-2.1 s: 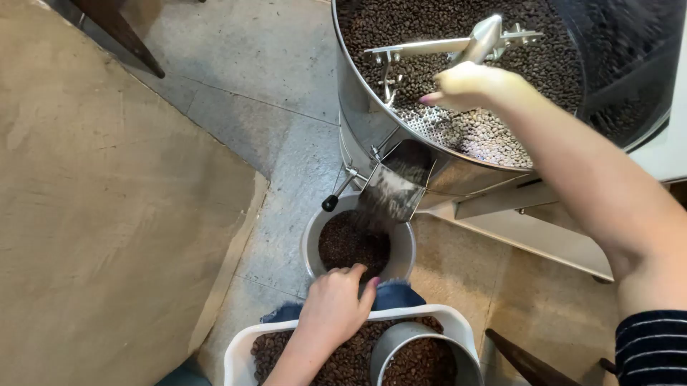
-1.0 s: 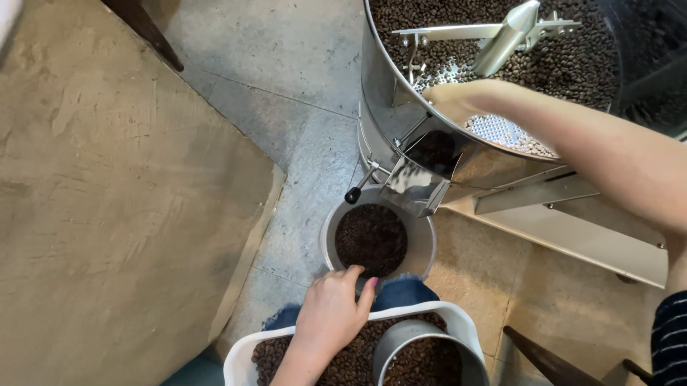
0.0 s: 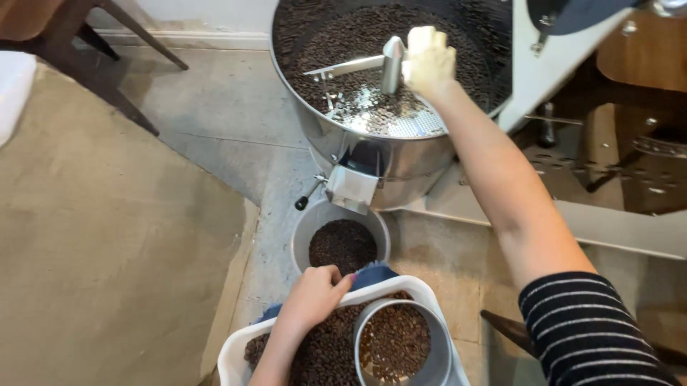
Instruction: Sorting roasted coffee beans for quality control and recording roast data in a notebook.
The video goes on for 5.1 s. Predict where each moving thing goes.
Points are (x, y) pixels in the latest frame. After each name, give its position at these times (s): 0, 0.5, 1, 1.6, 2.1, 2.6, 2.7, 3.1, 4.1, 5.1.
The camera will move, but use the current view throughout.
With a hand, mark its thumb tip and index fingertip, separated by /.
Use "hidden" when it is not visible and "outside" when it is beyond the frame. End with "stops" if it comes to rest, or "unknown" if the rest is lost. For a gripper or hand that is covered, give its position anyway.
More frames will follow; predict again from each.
white tray of coffee beans: (341, 346) (329, 350) (329, 354) (325, 349) (325, 346) (328, 348) (328, 348) (332, 347) (353, 326) (467, 371)
metal stirring arm: (393, 61) (397, 61) (400, 61) (401, 66) (397, 70) (394, 76) (392, 77) (388, 78) (397, 69) (397, 69)
left hand: (354, 276)/(341, 292) (339, 276)/(326, 290) (333, 278)/(322, 291) (330, 276)/(317, 291) (330, 273)/(319, 290) (333, 272)/(322, 287) (335, 270)/(325, 287) (338, 270)/(326, 285) (348, 278)/(330, 300) (496, 346)/(494, 342)
right hand: (408, 64)/(415, 35) (431, 72)/(427, 50) (435, 72)/(436, 52) (440, 73)/(451, 80) (420, 84)/(440, 81) (408, 87)/(426, 95) (408, 85)/(422, 96) (388, 96)/(402, 102) (388, 135)/(403, 136) outside

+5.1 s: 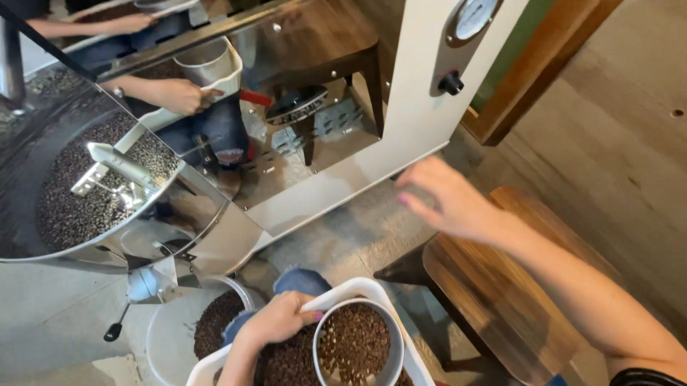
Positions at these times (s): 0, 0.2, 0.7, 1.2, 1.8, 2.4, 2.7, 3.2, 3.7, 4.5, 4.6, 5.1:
round metal tin: (359, 343) (359, 343) (359, 343) (359, 343) (359, 343) (359, 343) (359, 343) (359, 343) (351, 338) outside outside outside
white tray of coffee beans: (317, 354) (326, 354) (335, 317) (329, 321) outside outside stops
translucent plastic bucket: (202, 327) (202, 327) (202, 327) (202, 327) (202, 327) (202, 327) (206, 329) (214, 327) (185, 342) stops
left hand: (322, 317)/(326, 313) (329, 315)/(332, 316) (329, 299)/(336, 302) (337, 294)/(335, 300) (260, 313)/(266, 307) outside (219, 370)/(211, 380) (231, 376)/(222, 379) outside outside outside outside
right hand: (402, 198)/(398, 192) (452, 123)/(445, 117) unknown

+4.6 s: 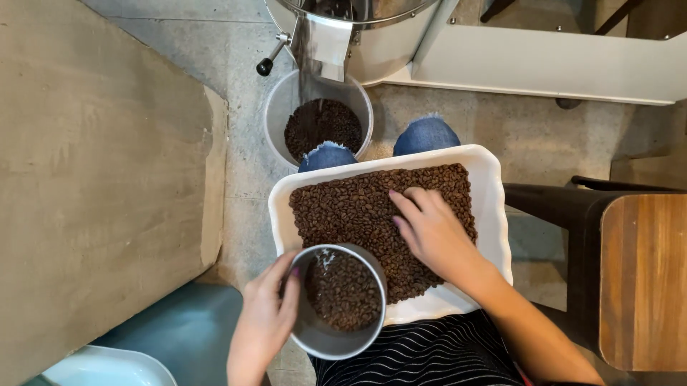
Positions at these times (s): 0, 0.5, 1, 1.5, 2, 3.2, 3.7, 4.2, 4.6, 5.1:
right hand: (395, 221)/(393, 195) (398, 267)/(394, 251) (391, 202)/(392, 190) (398, 200)/(400, 197) (402, 200)/(411, 209) (379, 202)/(371, 196) (359, 203)/(357, 196) (398, 202)/(394, 216) (409, 196)/(404, 209) (372, 218)/(358, 215)

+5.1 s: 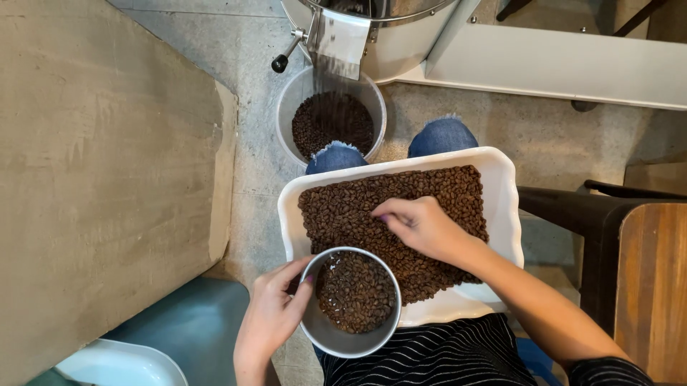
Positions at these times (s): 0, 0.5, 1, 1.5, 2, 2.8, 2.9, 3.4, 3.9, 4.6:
right hand: (385, 220)/(371, 216) (409, 252)/(396, 245) (411, 212)/(409, 209) (398, 205)/(399, 200) (430, 208)/(424, 216) (397, 182)/(401, 176) (398, 181)/(401, 178) (390, 226)/(382, 211) (423, 196)/(428, 196) (406, 184)/(411, 184)

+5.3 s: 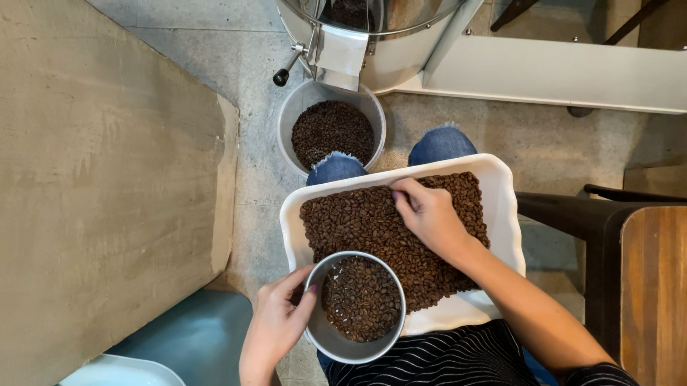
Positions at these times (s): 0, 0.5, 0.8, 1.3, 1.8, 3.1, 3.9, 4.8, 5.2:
round metal tin: (354, 307) (353, 307) (353, 307) (353, 307) (352, 305) (346, 305) (338, 257) stops
left hand: (309, 289)/(323, 272) (309, 288)/(323, 271) (309, 288)/(322, 273) (310, 288)/(323, 272) (310, 288)/(323, 273) (307, 284)/(317, 271) (291, 260)/(298, 244) stops
right hand: (395, 196)/(390, 192) (378, 200)/(385, 191) (377, 200)/(384, 191) (379, 206)/(379, 200) (451, 224)/(447, 231) (461, 226)/(459, 224) (426, 262)/(420, 248) (415, 260)/(408, 250) (406, 256)/(406, 254)

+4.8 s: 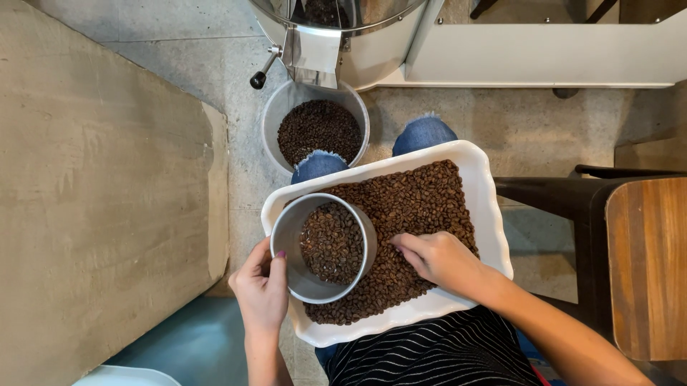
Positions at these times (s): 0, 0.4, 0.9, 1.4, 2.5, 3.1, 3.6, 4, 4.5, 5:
round metal tin: (323, 248) (324, 248) (324, 247) (324, 248) (324, 249) (320, 252) (320, 254) (323, 262) stops
right hand: (401, 251)/(393, 242) (392, 248)/(392, 245) (429, 251)/(424, 263) (414, 276)/(408, 269) (414, 240)/(408, 239) (401, 231)/(388, 228) (382, 228)/(381, 224) (392, 212)/(384, 221) (380, 213)/(380, 215) (369, 209)/(366, 202)

